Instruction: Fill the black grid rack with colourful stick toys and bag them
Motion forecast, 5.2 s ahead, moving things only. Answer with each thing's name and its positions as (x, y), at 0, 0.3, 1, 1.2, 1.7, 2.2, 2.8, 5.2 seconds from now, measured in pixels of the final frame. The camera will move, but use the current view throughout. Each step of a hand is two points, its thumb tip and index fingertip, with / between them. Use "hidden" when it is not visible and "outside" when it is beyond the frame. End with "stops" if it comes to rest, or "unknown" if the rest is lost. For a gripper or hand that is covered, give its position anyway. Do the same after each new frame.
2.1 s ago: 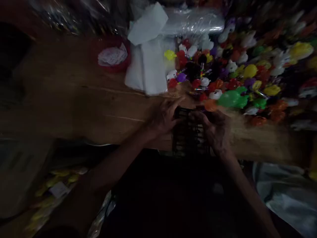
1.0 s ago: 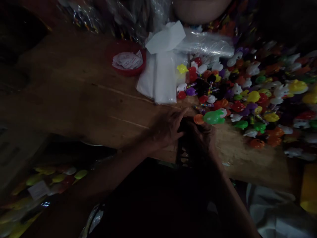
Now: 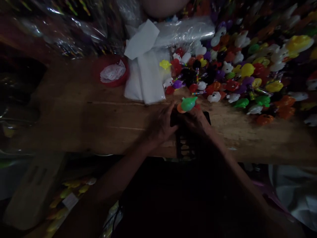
green stick toy with orange collar: (188, 104) (183, 101) (187, 100) (187, 99) (183, 102) (182, 106) (182, 108) (183, 110)
black grid rack: (192, 137) (192, 137) (188, 137) (189, 137) (193, 137) (194, 137) (195, 139) (197, 142)
left hand: (177, 123)/(175, 101) (177, 124)/(176, 101) (178, 124)/(179, 102) (182, 119)/(180, 102) (180, 116)/(180, 109) (180, 117)/(182, 112) (182, 118)/(183, 114) (183, 113)/(184, 114)
right hand: (175, 114)/(173, 116) (174, 113)/(177, 112) (176, 113)/(175, 114) (176, 114)/(175, 116) (208, 115)/(201, 113) (198, 93)/(198, 91) (211, 91)/(208, 91) (292, 14)/(292, 22)

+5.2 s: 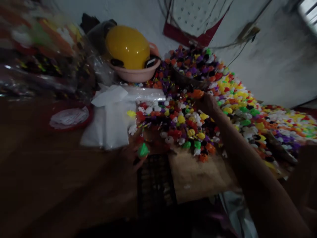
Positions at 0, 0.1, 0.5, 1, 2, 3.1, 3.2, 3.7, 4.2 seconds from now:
green stick toy with orange collar: (143, 151) (145, 144) (142, 143) (138, 145) (145, 146) (147, 144) (147, 143) (143, 146) (143, 148)
orange pumpkin stick toy: (197, 95) (194, 110) (174, 148) (170, 158) (180, 159) (164, 145) (162, 145) (155, 141) (156, 155)
black grid rack: (156, 184) (156, 179) (155, 177) (153, 179) (155, 177) (152, 178) (152, 177) (151, 184) (157, 177)
left hand: (143, 154)/(144, 154) (143, 156)/(142, 155) (142, 157)/(141, 155) (142, 158)/(140, 156) (144, 157)/(146, 152) (143, 157)/(145, 149) (143, 157)/(143, 150) (160, 154)/(155, 144) (159, 158)/(157, 147)
right hand: (195, 100)/(197, 102) (187, 118)/(191, 121) (176, 154)/(178, 148) (179, 168)/(179, 158) (163, 162)/(163, 160) (150, 153)/(152, 154) (151, 154)/(152, 154) (146, 154)/(147, 154) (177, 154)/(175, 148)

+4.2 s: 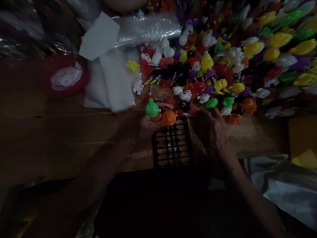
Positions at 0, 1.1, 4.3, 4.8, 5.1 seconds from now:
green stick toy with orange collar: (152, 109) (163, 113) hidden hidden (156, 113)
orange pumpkin stick toy: (169, 118) (179, 111) hidden hidden (171, 110)
black stick toy: (185, 106) (197, 112) hidden hidden (189, 114)
yellow stick toy with purple collar: hidden hidden hidden (226, 105) (219, 115)
left hand: (173, 121)/(171, 109) (174, 124)/(161, 122) unknown
right hand: (199, 118)/(196, 111) (177, 121)/(180, 127) (252, 92)/(246, 90) (218, 118)/(223, 118) (198, 125)/(197, 125)

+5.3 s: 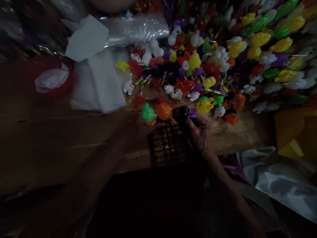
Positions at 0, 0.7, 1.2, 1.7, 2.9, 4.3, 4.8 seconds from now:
green stick toy with orange collar: (148, 112) (152, 112) (150, 110) (147, 108) (144, 117) (151, 111) (157, 111)
orange pumpkin stick toy: (163, 109) (166, 110) (165, 107) (163, 104) (159, 113) (165, 106) (170, 106)
black stick toy: (179, 112) (180, 114) (182, 113) (183, 113) (176, 114) (180, 106) (185, 105)
yellow stick toy with purple collar: (205, 105) (194, 110) (195, 110) (199, 119) (190, 108) (193, 101) (196, 99)
orange pumpkin stick toy: (239, 101) (239, 101) (239, 101) (239, 101) hidden (186, 139) (171, 126)
black grid rack: (167, 143) (167, 147) (167, 145) (167, 142) (172, 143) (168, 139) (173, 141)
right hand: (183, 116)/(182, 116) (179, 120)/(180, 123) (179, 122)/(183, 123) (179, 125)/(184, 125) (221, 85)/(213, 87) (173, 141)/(173, 138) (153, 133)/(157, 137)

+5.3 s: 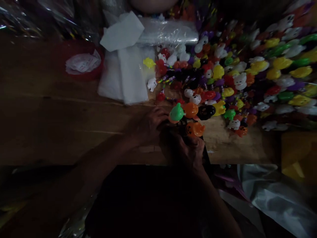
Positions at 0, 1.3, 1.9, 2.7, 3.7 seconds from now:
green stick toy with orange collar: (176, 113) hidden (175, 112) (179, 109) (180, 103)
orange pumpkin stick toy: (190, 110) hidden (189, 109) (192, 109) (194, 102)
black stick toy: (206, 112) hidden (204, 111) (207, 113) (209, 104)
orange pumpkin stick toy: (195, 130) (192, 134) (179, 125) (180, 122) (184, 118)
right hand: (175, 132)/(174, 136) (172, 133)/(176, 142) (197, 134)/(188, 131) unknown

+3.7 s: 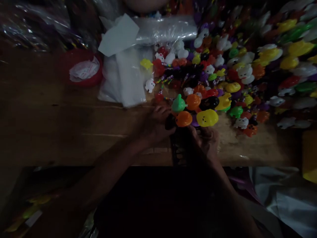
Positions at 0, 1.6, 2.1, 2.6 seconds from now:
green stick toy with orange collar: (179, 104) hidden hidden (171, 102)
orange pumpkin stick toy: (193, 102) hidden hidden (185, 100)
black stick toy: (210, 103) hidden hidden (201, 105)
yellow stick toy with purple collar: (223, 102) hidden hidden (215, 104)
orange pumpkin stick toy: (184, 119) hidden hidden (170, 116)
round yellow stick toy with purple collar: (207, 118) hidden hidden (185, 115)
orange stick toy: (250, 131) (250, 131) (254, 132) (221, 123)
right hand: (189, 126)/(190, 133) (271, 128)/(255, 119) (259, 135)/(254, 132) (200, 132)/(198, 130)

